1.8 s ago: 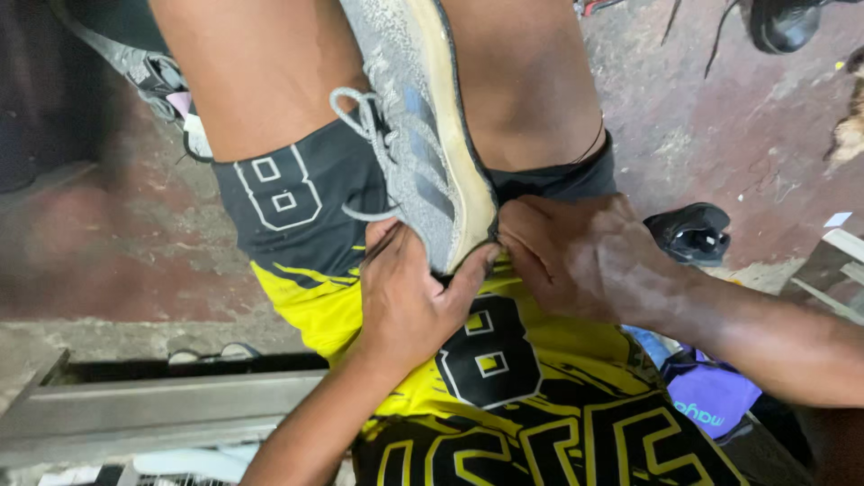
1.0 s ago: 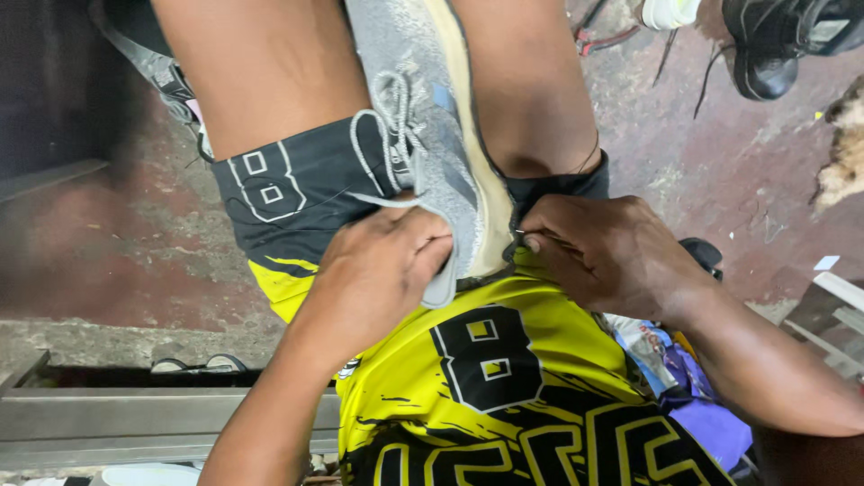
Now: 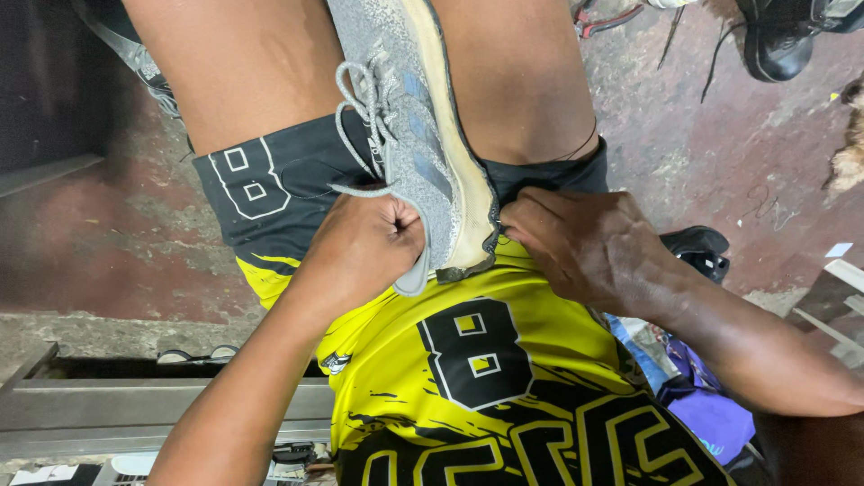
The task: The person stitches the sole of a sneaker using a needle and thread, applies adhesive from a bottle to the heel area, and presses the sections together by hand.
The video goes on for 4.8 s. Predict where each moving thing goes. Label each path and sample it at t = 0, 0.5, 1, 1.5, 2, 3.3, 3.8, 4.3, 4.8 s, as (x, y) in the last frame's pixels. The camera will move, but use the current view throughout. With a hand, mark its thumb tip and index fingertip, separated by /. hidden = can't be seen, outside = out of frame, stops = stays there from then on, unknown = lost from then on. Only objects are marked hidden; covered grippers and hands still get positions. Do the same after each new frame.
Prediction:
gray knit sneaker: (421, 128) (418, 128) (413, 125) (412, 120) (403, 121) (444, 93) (438, 92) (439, 102) (443, 103)
stitching awl needle: (505, 227) (507, 224) (517, 226) (501, 239) hidden (560, 199) (570, 214) (564, 249) (558, 245)
thin black thread: hidden hidden hidden hidden hidden hidden (515, 219) (504, 236) (492, 269)
left hand: (418, 231)/(405, 245) (431, 227)/(426, 221) (441, 230)/(434, 235) (436, 229)/(426, 237) (430, 231)/(418, 240) (498, 222)/(500, 187) (514, 221)/(508, 210) (496, 204)/(485, 206) (508, 240)/(505, 216)
right hand: (517, 235)/(523, 231) (515, 253)/(528, 231) (514, 237)/(549, 233) (520, 247)/(525, 241) (535, 223)/(569, 218) (514, 206)/(501, 201) (522, 211)/(522, 210) (517, 250)/(517, 245) (527, 247)/(528, 242)

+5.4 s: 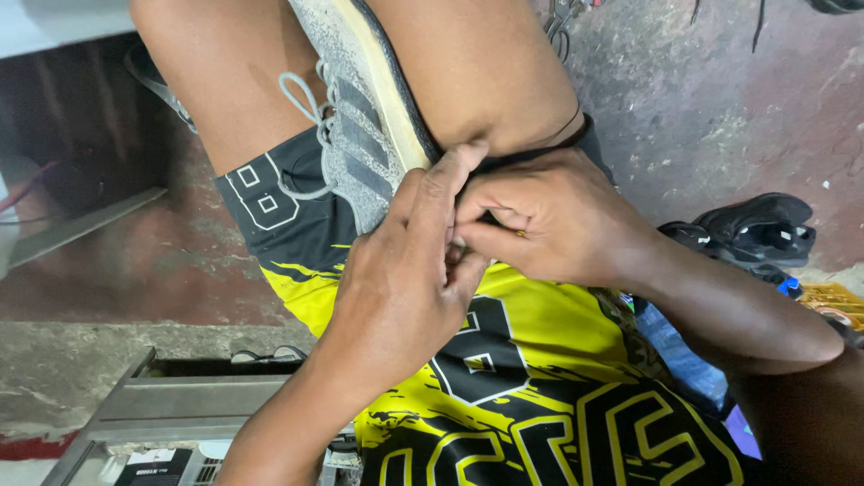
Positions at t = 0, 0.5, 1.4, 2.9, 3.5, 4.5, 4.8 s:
gray knit sneaker: (370, 108) (367, 114) (374, 118) (386, 121) stops
stitching awl needle: (520, 232) (516, 235) (508, 239) (512, 218) (524, 207) (509, 212) (515, 209)
left hand: (478, 257)/(470, 143) (483, 272)/(468, 141) (483, 264)/(488, 159) (393, 240)/(383, 211) (389, 248)/(391, 222) (250, 255)/(233, 304) (218, 265)/(184, 267)
right hand: (471, 235)/(474, 221) (706, 37)/outside (479, 247)/(474, 233) (464, 254)/(468, 185) (476, 241)/(480, 184) (460, 251)/(464, 199) (467, 248)/(471, 194)

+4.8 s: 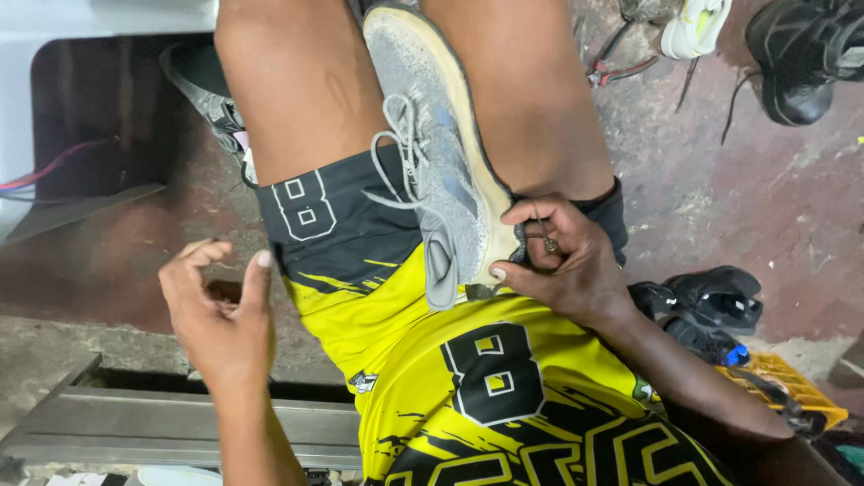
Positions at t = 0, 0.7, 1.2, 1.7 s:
stitching awl needle: (548, 242) (565, 262) (556, 249) (609, 214)
left hand: (261, 258)/(227, 256) (434, 259)/(430, 260) (429, 253)/(410, 258) (443, 256)/(454, 247)
right hand: (498, 271)/(509, 222) (526, 300)/(550, 179) (529, 285)/(538, 230) (607, 199)/(588, 216)

